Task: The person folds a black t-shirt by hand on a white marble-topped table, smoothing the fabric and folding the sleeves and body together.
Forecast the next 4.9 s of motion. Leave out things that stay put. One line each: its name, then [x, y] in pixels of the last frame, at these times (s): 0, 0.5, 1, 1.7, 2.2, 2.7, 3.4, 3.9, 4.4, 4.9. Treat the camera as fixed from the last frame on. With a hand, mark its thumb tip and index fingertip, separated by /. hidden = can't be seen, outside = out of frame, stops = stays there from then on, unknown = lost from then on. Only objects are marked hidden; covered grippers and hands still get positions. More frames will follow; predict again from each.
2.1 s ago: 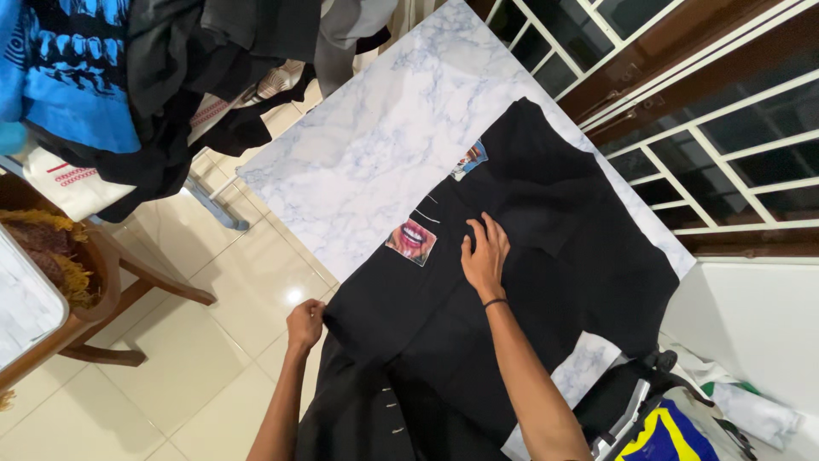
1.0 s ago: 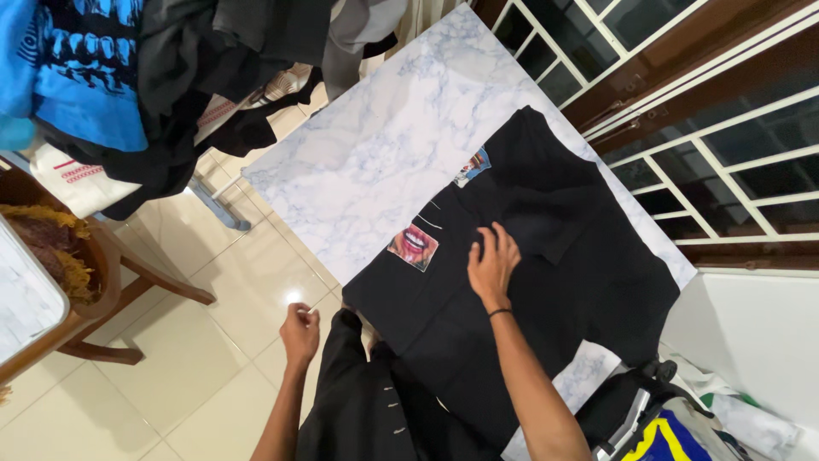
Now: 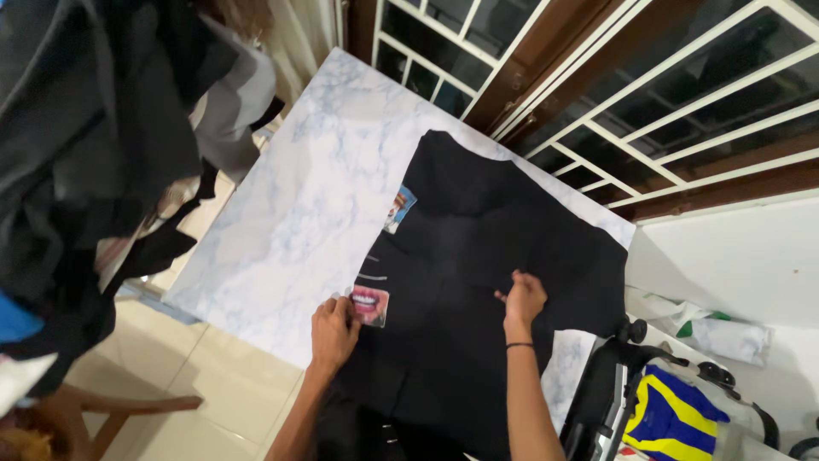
black t-shirt with picture patches: [473, 284] [470, 273] [474, 271] [471, 269] [469, 264] [465, 265] [466, 261] [467, 256] [461, 248] [454, 245]
left hand: [355, 315]/[350, 311] [415, 159]/[412, 140] [446, 120]/[445, 113] [436, 137]/[442, 123] [420, 192]/[425, 169] [407, 196]/[414, 172] [381, 238]/[369, 215] [351, 266]/[349, 260] [340, 264]/[337, 263] [329, 282]/[327, 281]
right hand: [517, 272]/[515, 275] [526, 239]/[524, 245] [536, 259]/[533, 265] [553, 240]/[554, 245] [503, 261]/[519, 250] [503, 274]/[527, 267] [470, 282]/[478, 274] [400, 196]/[406, 172] [402, 140]/[417, 114] [397, 157]/[401, 134]

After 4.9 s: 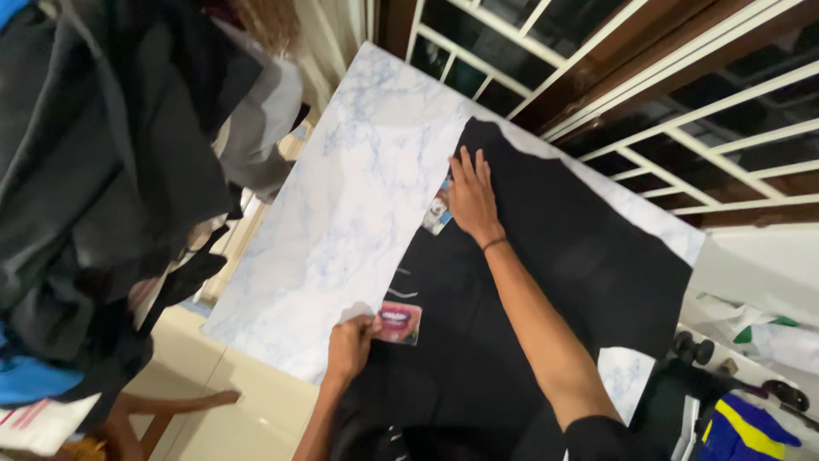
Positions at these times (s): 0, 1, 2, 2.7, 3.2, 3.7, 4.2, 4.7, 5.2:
black t-shirt with picture patches: [512, 279] [510, 279] [495, 286] [494, 285] [491, 284] [490, 290] stops
left hand: [378, 324]/[375, 321] [357, 374]/[346, 366] [334, 403]/[324, 404] [328, 429]/[328, 421] [318, 428]/[318, 424] [298, 421]/[287, 410] [415, 349]/[418, 332] [455, 257]/[451, 227] [473, 176]/[466, 142]
right hand: [449, 185]/[453, 158] [435, 285]/[447, 259] [496, 427]/[513, 412] [496, 433]/[513, 418] [496, 436]/[514, 421] [535, 445]/[549, 433] [543, 343]/[552, 335] [541, 300]/[573, 297] [553, 285]/[587, 284]

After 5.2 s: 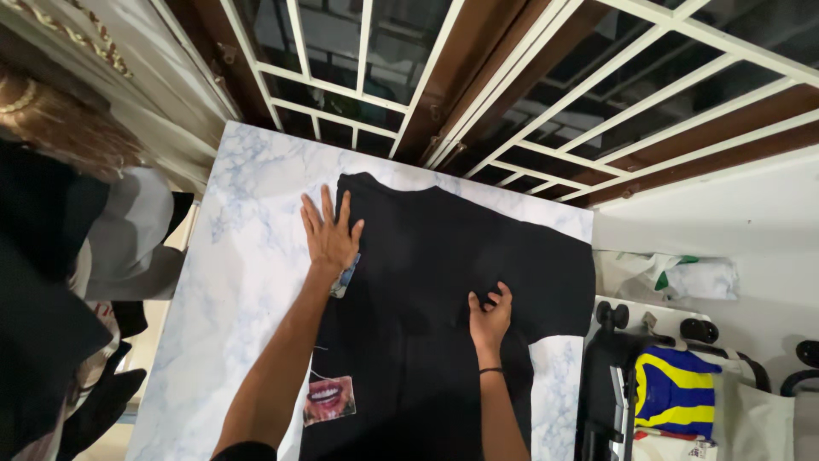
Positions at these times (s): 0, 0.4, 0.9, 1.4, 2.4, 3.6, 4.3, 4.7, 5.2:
black t-shirt with picture patches: [429, 314] [431, 314] [426, 311] [437, 311] [442, 302] [438, 299] [433, 298] [427, 310] [427, 310]
left hand: [361, 221]/[344, 192] [365, 208]/[353, 180] [367, 311]/[361, 281] [363, 308]/[344, 281] [334, 260]/[331, 258] [338, 274]/[334, 255] [339, 389]/[312, 362] [334, 400]/[309, 371] [335, 406]/[315, 380]
right hand: [471, 294]/[500, 281] [481, 285]/[503, 281] [469, 301]/[493, 282] [459, 317]/[472, 282] [358, 187]/[353, 166] [346, 226]/[335, 211] [328, 215]/[329, 184] [460, 279]/[462, 277] [465, 310]/[479, 297]

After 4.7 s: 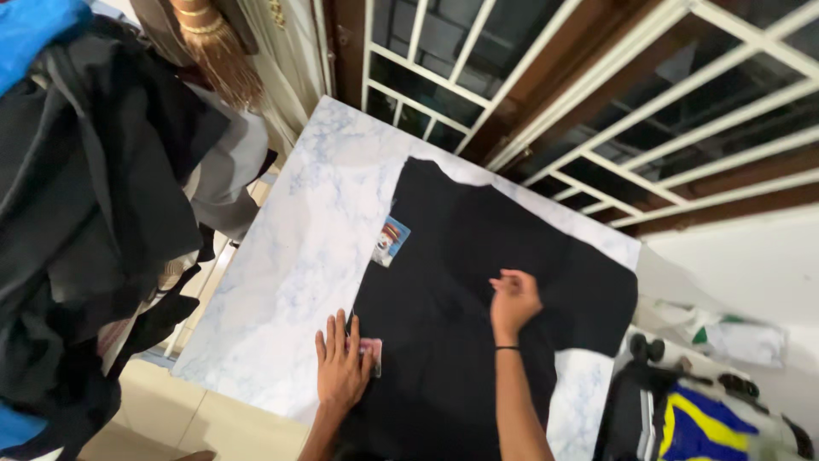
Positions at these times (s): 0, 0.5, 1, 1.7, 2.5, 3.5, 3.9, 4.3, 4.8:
left hand: [367, 351]/[352, 319] [368, 356]/[356, 327] [360, 384]/[350, 364] [334, 365]/[336, 349] [388, 267]/[379, 259] [383, 247]/[377, 247] [430, 277]/[420, 243] [436, 284]/[425, 246] [438, 290]/[426, 249]
right hand: [506, 273]/[508, 271] [501, 307]/[516, 300] [492, 296]/[514, 266] [414, 255]/[450, 210] [437, 216]/[438, 202] [414, 165]/[415, 157] [431, 227]/[433, 210] [439, 205]/[463, 185] [442, 232]/[467, 209]

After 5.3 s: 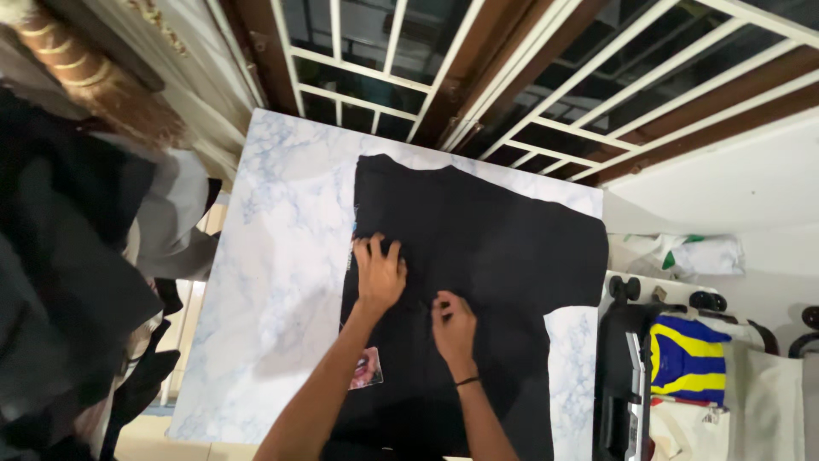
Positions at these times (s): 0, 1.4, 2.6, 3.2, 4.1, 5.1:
black t-shirt with picture patches: [448, 292] [441, 296] [441, 296] [440, 295] [438, 295] [455, 312]
left hand: [407, 263]/[396, 244] [425, 261]/[431, 241] [414, 357]/[401, 334] [390, 385]/[378, 357] outside/[294, 459] [341, 440]/[333, 447]
right hand: [438, 303]/[442, 294] [407, 314]/[421, 300] [503, 403]/[512, 384] [498, 366]/[508, 342] [500, 377]/[510, 355] [545, 363]/[556, 349]

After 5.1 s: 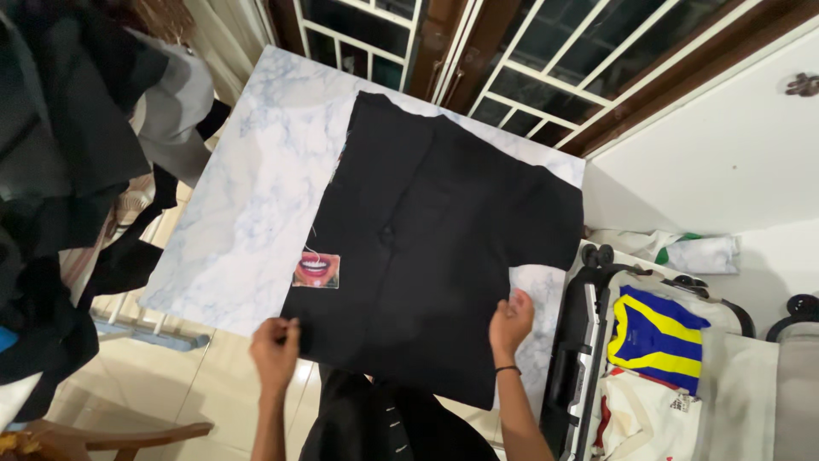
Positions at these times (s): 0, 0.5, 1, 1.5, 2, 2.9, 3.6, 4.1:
black t-shirt with picture patches: [422, 243] [422, 243] [423, 242] [422, 242] [417, 242] [396, 233] [377, 242] [366, 256]
left hand: [295, 322]/[286, 328] [372, 309]/[364, 314] [367, 307]/[360, 313] [365, 301]/[358, 311] [356, 296]/[349, 303] [395, 230]/[384, 208] [412, 189]/[411, 142] [411, 183]/[411, 136]
right hand: [502, 301]/[513, 288] [551, 245]/[568, 242] [559, 230]/[568, 224] [560, 229]/[577, 208] [561, 228]/[600, 203] [443, 304]/[473, 286] [430, 409]/[442, 410] [380, 441]/[390, 443]

